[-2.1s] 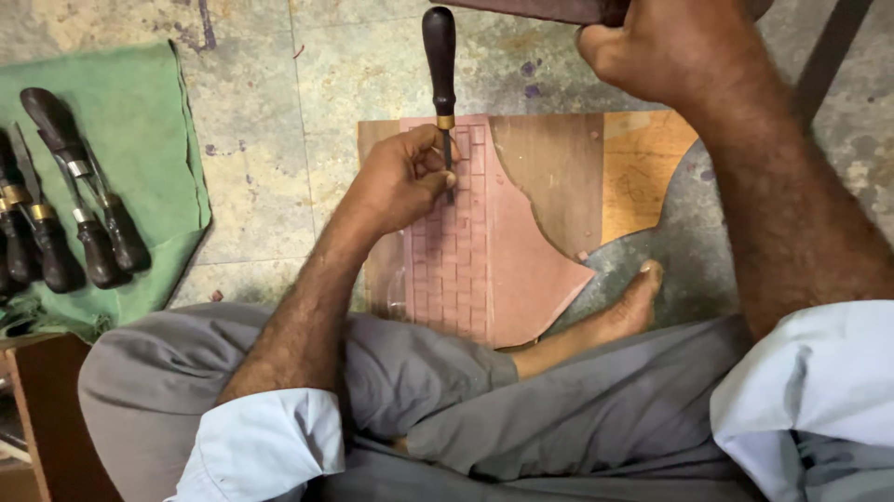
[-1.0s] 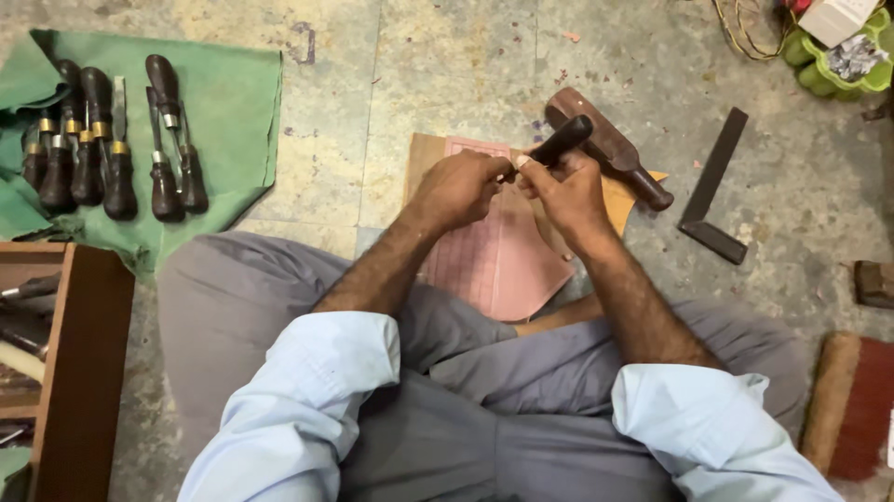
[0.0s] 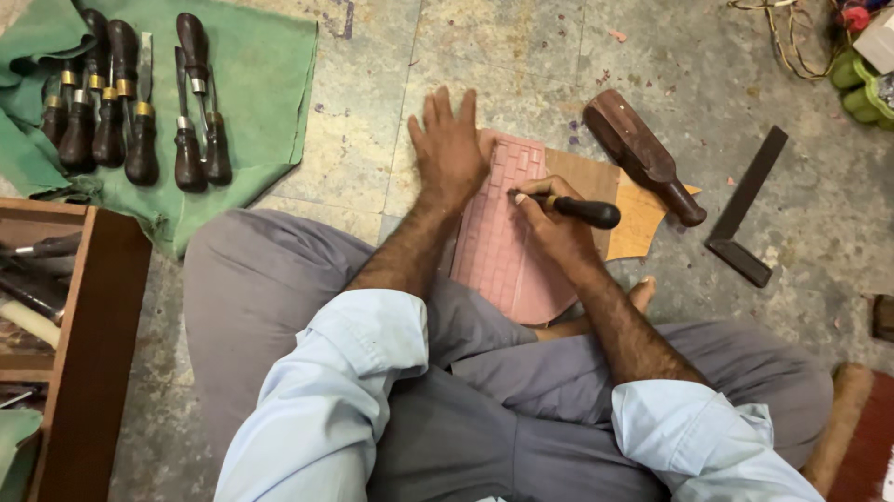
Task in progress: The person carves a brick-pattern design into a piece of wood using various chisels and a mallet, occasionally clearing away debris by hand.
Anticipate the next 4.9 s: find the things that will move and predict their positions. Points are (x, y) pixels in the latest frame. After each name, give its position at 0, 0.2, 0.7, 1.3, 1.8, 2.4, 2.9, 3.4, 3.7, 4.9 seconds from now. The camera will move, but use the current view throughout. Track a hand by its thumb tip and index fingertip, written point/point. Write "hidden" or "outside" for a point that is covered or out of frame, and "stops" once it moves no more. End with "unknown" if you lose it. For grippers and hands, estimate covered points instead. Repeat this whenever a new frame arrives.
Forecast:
dark-handled chisel with brass ferrule: (562, 205) (554, 205) (546, 208) (547, 213) (621, 182) (619, 166) stops
left hand: (496, 140)/(466, 89) (487, 132)/(462, 90) (490, 133)/(472, 105) (489, 141)/(478, 120) (514, 198)/(490, 119) (500, 203)/(503, 193) (516, 232)/(520, 197) (517, 226)/(513, 203) (519, 224)/(519, 201) (489, 199)/(439, 144)
right hand: (521, 198)/(524, 193) (514, 199)/(515, 194) (513, 204)/(514, 197) (517, 206)/(515, 199) (582, 174)/(584, 168) (590, 168)/(591, 164) (590, 170)/(593, 169) stops

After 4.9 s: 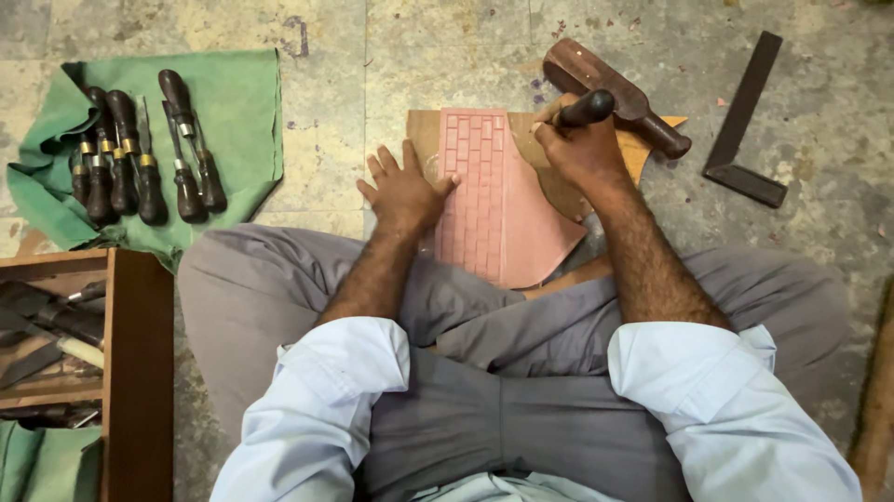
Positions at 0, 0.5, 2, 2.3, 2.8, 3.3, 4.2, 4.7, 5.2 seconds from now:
dark-handled chisel with brass ferrule: (566, 117) (563, 117) (492, 124) (479, 126) (446, 105) (456, 114) stops
wooden mallet: (616, 95) (616, 95) (616, 95) (616, 95) (616, 105) (609, 61) (556, 64) (563, 59) (554, 57)
left hand: (460, 179)/(402, 137) (457, 178)/(403, 137) (443, 168)/(444, 138) (447, 168)/(462, 158) (459, 156)/(454, 136) (459, 165)/(457, 148) (462, 166)/(461, 153) stops
right hand: (537, 129)/(543, 128) (535, 131)/(541, 130) (469, 147)/(467, 157) (461, 149)/(462, 159) (594, 135)/(633, 106) (595, 90)/(608, 56) (544, 91)/(554, 49) (548, 83)/(560, 45) (551, 90)/(556, 33)

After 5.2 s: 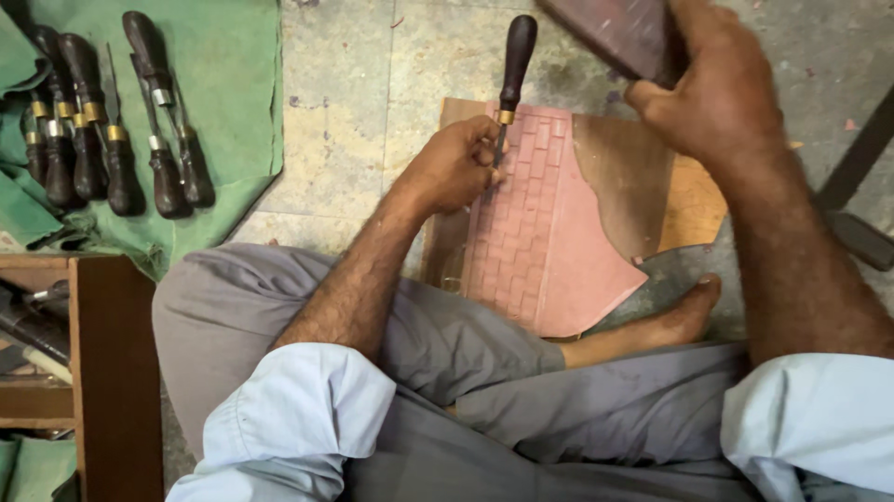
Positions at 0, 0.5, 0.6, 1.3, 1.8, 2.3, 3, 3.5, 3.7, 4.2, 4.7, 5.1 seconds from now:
dark-handled chisel with brass ferrule: (507, 107) (500, 99) (500, 94) (573, 213) (593, 228) (568, 232) (563, 234) (560, 230) (556, 230) (559, 229) (616, 162) (633, 148)
wooden mallet: (650, 42) (664, 64) (677, 70) (684, 95) stops
left hand: (499, 174)/(498, 161) (482, 161)/(489, 149) (475, 152)/(487, 138) (484, 180)/(486, 152) (481, 199)/(456, 197) (518, 273)/(491, 231) (518, 293)/(516, 215) (517, 282)/(515, 215) (519, 280)/(512, 213) (522, 286)/(512, 211) (505, 253)/(500, 199) (490, 209)/(458, 211)
right hand: (637, 92)/(662, 9) (645, 107)/(682, 46) (654, 114)/(694, 63) (575, 241)/(569, 220) (601, 253)/(586, 225) (573, 241)/(550, 219) (565, 238)/(539, 224) (564, 233)/(536, 224) (558, 232)/(530, 225) (559, 230)/(533, 225) (621, 167)/(605, 156) (638, 153)/(620, 138)

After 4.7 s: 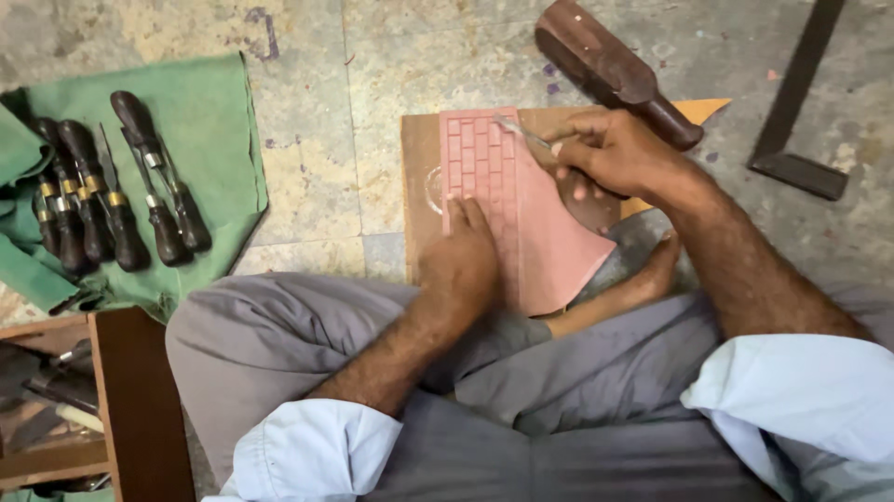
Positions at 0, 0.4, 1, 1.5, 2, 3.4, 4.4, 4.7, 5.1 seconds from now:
dark-handled chisel with brass ferrule: (556, 148) (566, 133) (573, 135) (593, 139) (576, 156) (385, 79) (394, 83) (407, 85) (429, 92)
wooden mallet: (617, 75) (617, 75) (617, 75) (617, 75) (617, 75) (617, 75) (617, 75) (617, 75) (596, 61)
left hand: (474, 246)/(462, 197) (455, 208)/(426, 215) (465, 195)/(428, 208) (444, 167)/(383, 134) (425, 157)/(384, 123) (406, 106)/(411, 105) (425, 121)/(422, 103) (444, 120)/(436, 108) (460, 134)/(455, 113)
right hand: (560, 151)/(546, 143) (570, 136)/(555, 126) (575, 139)/(565, 130) (596, 143)/(586, 129) (583, 167)/(570, 146) (502, 271)/(523, 234) (638, 235)/(610, 175) (634, 105)/(658, 49) (581, 105)/(625, 66)

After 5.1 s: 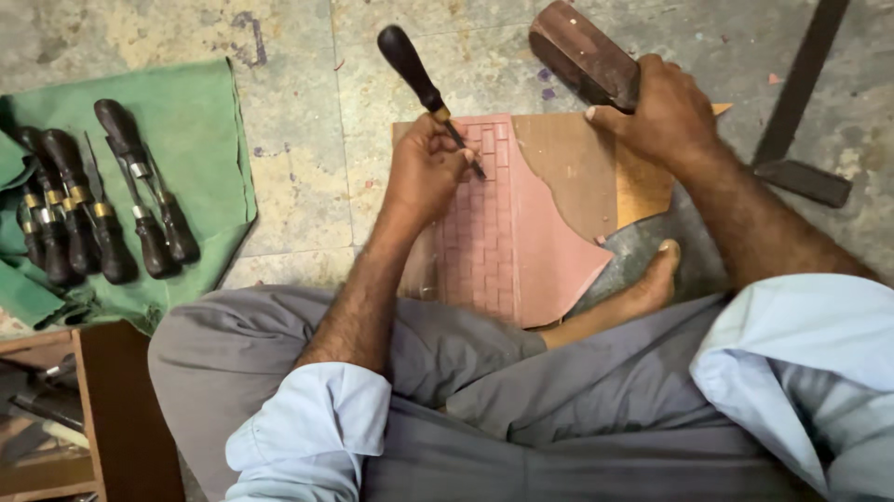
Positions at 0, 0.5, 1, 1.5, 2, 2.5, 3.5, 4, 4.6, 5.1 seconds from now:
dark-handled chisel with brass ferrule: (437, 109) (472, 131) (486, 162) (473, 153) (478, 158) (482, 167) (418, 145) (429, 147) (458, 157) (468, 161)
wooden mallet: (610, 74) (648, 33) (630, 101) (628, 82) (628, 84) (626, 97) (662, 55) (653, 70) (643, 73) (609, 97)
left hand: (470, 151)/(464, 130) (483, 168)/(483, 150) (490, 179)/(486, 165) (490, 176)/(488, 168) (492, 179)/(490, 172) (488, 180)/(487, 175) (461, 157)/(453, 154) (468, 163)/(465, 158) (483, 172)/(477, 164) (486, 174)/(477, 168)
right hand: (595, 119)/(641, 79) (625, 75)/(672, 10) (626, 108)/(639, 37) (620, 104)/(638, 34) (631, 95)/(640, 38) (623, 92)/(628, 47) (647, 88)/(675, 8) (633, 85)/(656, 16) (646, 94)/(670, 22) (612, 97)/(614, 50)

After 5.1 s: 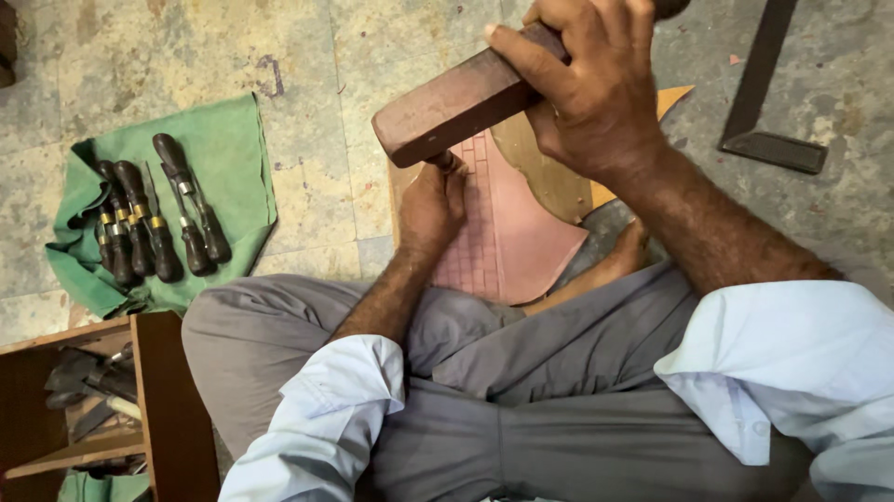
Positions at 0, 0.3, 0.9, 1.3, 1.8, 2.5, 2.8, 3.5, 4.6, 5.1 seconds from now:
dark-handled chisel with brass ferrule: (444, 160) (446, 160) (440, 158) (439, 156) (404, 140) (441, 147) (463, 154) (463, 156) (464, 149) (425, 115)
wooden mallet: (510, 79) (512, 82) (506, 77) (510, 73) (579, 31) (571, 35) (569, 44) (551, 50) (558, 45) (573, 41)
left hand: (461, 170)/(454, 166) (462, 167)/(454, 164) (459, 168)/(455, 162) (458, 166)/(455, 161) (444, 142)/(438, 140) (468, 158)/(462, 153) (477, 167)/(470, 157) (478, 166)/(474, 153) (480, 160)/(473, 147) (449, 124)/(450, 115)
right hand: (530, 83)/(504, 41) (532, 86)/(508, 44) (529, 87)/(517, 25) (545, 92)/(519, 28) (580, 63)/(594, 3) (565, 61)/(592, 6) (566, 65)/(583, 20) (559, 67)/(569, 17) (573, 62)/(577, 12) (579, 69)/(591, 22)

